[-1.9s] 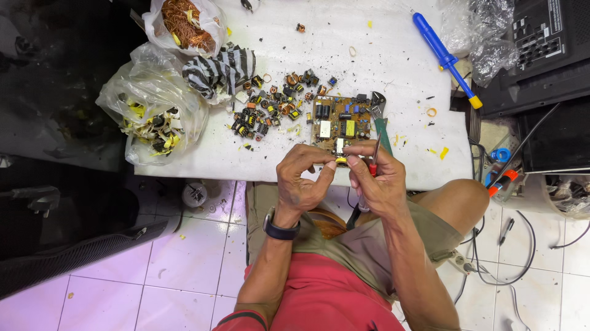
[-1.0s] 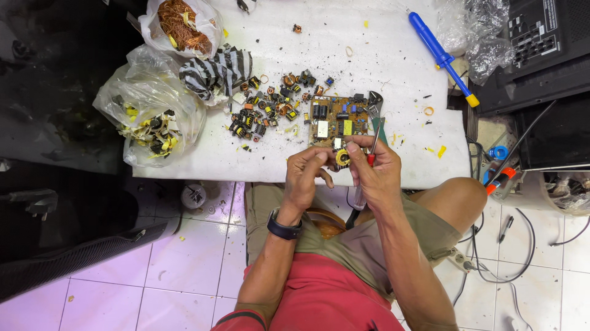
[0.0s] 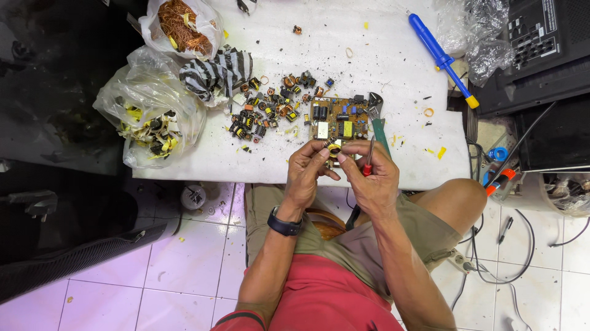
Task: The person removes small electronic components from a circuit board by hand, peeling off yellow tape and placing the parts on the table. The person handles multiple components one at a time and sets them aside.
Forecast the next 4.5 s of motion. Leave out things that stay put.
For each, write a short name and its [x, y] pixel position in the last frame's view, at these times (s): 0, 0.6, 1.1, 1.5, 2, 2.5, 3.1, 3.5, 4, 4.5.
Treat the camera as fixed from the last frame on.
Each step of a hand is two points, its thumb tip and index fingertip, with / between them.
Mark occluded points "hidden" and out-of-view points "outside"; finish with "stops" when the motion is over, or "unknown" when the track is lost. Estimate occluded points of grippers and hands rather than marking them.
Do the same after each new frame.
small yellow-taped coil bobbin: [334, 151] [337, 147] [340, 147] [341, 149] [330, 142] [337, 146] [347, 152] [316, 148] [295, 144] [339, 135]
red and clear handled screwdriver: [367, 168] hidden hidden [381, 173] hidden hidden hidden hidden [485, 80] [552, 98]
left hand: [326, 150]/[333, 149] [330, 152]/[330, 144] [336, 157]/[338, 150] [332, 154]/[334, 147] [320, 147]/[328, 143] [329, 148]/[334, 145] [339, 154]/[344, 150] [306, 151]/[313, 150] [288, 147]/[294, 149] [332, 135]/[340, 134]
right hand: [341, 155]/[348, 145] [343, 151]/[349, 145] [351, 149]/[349, 148] [359, 145]/[356, 143] [352, 148]/[353, 139] [347, 149]/[347, 142] [363, 151]/[360, 148] [333, 145]/[330, 143] [309, 146]/[308, 138] [373, 139]/[373, 131]

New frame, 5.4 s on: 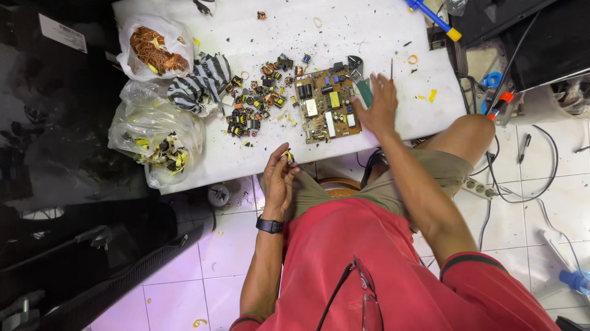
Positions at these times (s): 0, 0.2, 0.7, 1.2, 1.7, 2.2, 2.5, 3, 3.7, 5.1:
small yellow-taped coil bobbin: [289, 157] [289, 161] [304, 152] [302, 152] [290, 156] [309, 129] stops
red and clear handled screwdriver: [391, 83] [415, 69] stops
green-handled adjustable wrench: [363, 89] [363, 89] [363, 89] [363, 89] [363, 89] [363, 89] [365, 95] [360, 99] [358, 101] [380, 92]
left hand: [285, 158]/[285, 145] [286, 161]/[287, 150] [302, 152]/[304, 141] [296, 149]/[304, 142] [284, 155]/[290, 147] [311, 132]/[301, 114] [318, 130]/[307, 111] stops
right hand: [354, 98]/[371, 74] [337, 118]/[356, 99] [333, 123]/[358, 101] [356, 112]/[367, 94] [323, 141]/[329, 112] [362, 82]/[367, 80] [363, 80]/[367, 79] [371, 89]/[372, 78] [350, 96]/[363, 92] [384, 79]/[388, 64]

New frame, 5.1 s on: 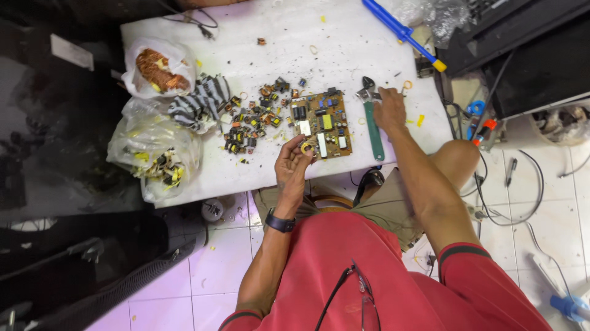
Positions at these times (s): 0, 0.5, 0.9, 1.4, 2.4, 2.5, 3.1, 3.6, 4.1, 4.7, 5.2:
small yellow-taped coil bobbin: [306, 147] [313, 139] [329, 138] [330, 142] [333, 143] [332, 143] [332, 143] [339, 136] [337, 135] [337, 138] [338, 130]
left hand: [308, 151]/[301, 137] [317, 142]/[308, 133] [334, 144]/[322, 138] [333, 147]/[322, 139] [338, 147]/[326, 142] [337, 147]/[325, 142] [334, 150]/[328, 149] [335, 142]/[330, 134] [337, 140]/[331, 132] [337, 143]/[330, 135] [338, 135]/[330, 127]
right hand: [376, 104]/[380, 89] [367, 121]/[363, 111] [343, 146]/[340, 135] [342, 145]/[335, 136] [347, 145]/[340, 136] [346, 146]/[339, 137] [353, 158]/[340, 143] [359, 141]/[352, 130] [352, 140]/[344, 134] [353, 146]/[342, 136] [349, 133]/[338, 124]

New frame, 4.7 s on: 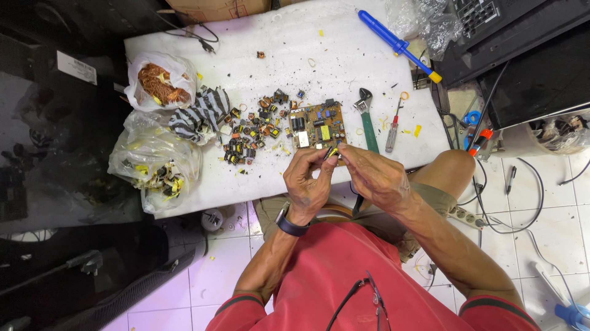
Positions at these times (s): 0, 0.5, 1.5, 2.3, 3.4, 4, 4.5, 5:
small yellow-taped coil bobbin: [332, 153] [332, 144] [329, 140] [325, 142] [312, 143] [314, 148] [318, 146] [322, 136]
small dark grey blade: hidden hidden hidden hidden [359, 111] hidden hidden [355, 148]
left hand: [333, 156]/[325, 149] [334, 149]/[326, 141] [329, 148]/[319, 141] [329, 156]/[323, 150] [307, 151]/[302, 133] [309, 149]/[311, 133] [318, 148]/[320, 137] [321, 138]/[322, 121]
right hand: [347, 161]/[336, 151] [343, 147]/[333, 139] [344, 140]/[334, 131] [334, 144]/[332, 139] [362, 123]/[364, 102] [326, 151]/[318, 140] [332, 147]/[328, 146] [337, 137]/[336, 135]

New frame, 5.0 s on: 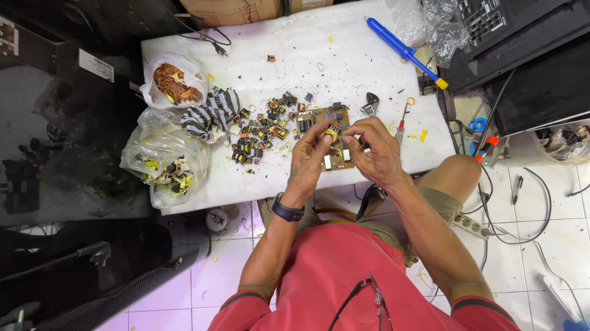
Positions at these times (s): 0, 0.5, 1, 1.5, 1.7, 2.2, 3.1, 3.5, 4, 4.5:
small yellow-taped coil bobbin: [331, 133] [323, 134] [320, 128] [321, 137] [311, 128] [282, 121] [274, 114] [310, 115] [319, 126] [317, 130]
small dark grey blade: [363, 145] [369, 145] [375, 146] [382, 146] [380, 155] [398, 161] [427, 171] hidden hidden hidden
left hand: [329, 136]/[331, 120] [324, 135]/[318, 111] [319, 129]/[312, 121] [321, 138]/[326, 129] [310, 130]/[303, 117] [281, 122]/[275, 111] [274, 115]/[267, 105] [313, 117]/[295, 104] [320, 128]/[313, 112] [317, 132]/[322, 115]
right hand: [346, 135]/[344, 132] [355, 138]/[353, 138] [346, 141]/[343, 141] [365, 137]/[362, 136] [362, 147]/[359, 145] [341, 186]/[338, 188] [414, 166]/[412, 164] [321, 142]/[319, 130] [344, 132]/[345, 149] [346, 130]/[344, 142]

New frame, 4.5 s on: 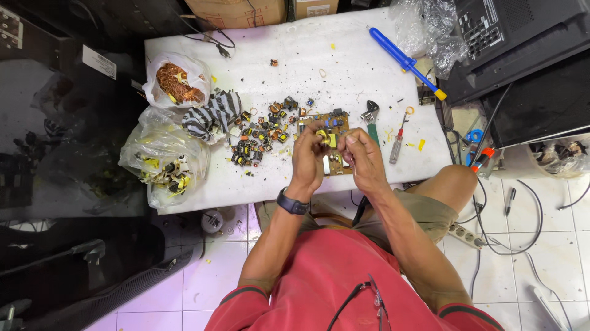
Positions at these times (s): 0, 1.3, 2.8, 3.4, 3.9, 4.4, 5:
small yellow-taped coil bobbin: [321, 136] [311, 130] [319, 128] [310, 134] [326, 146] [311, 137] [310, 129]
small dark grey blade: hidden [340, 115] [336, 111] [352, 119] stops
left hand: [320, 138]/[326, 122] [312, 132]/[301, 116] [319, 126]/[312, 115] [311, 128]/[301, 122] [331, 147]/[330, 137] [312, 137]/[317, 122] [310, 133]/[313, 109]
right hand: [350, 137]/[347, 150] [322, 137]/[326, 132] [349, 106]/[343, 120] [360, 138]/[350, 152] [402, 117]/[387, 134] [386, 157]/[371, 173] [333, 156]/[336, 154]

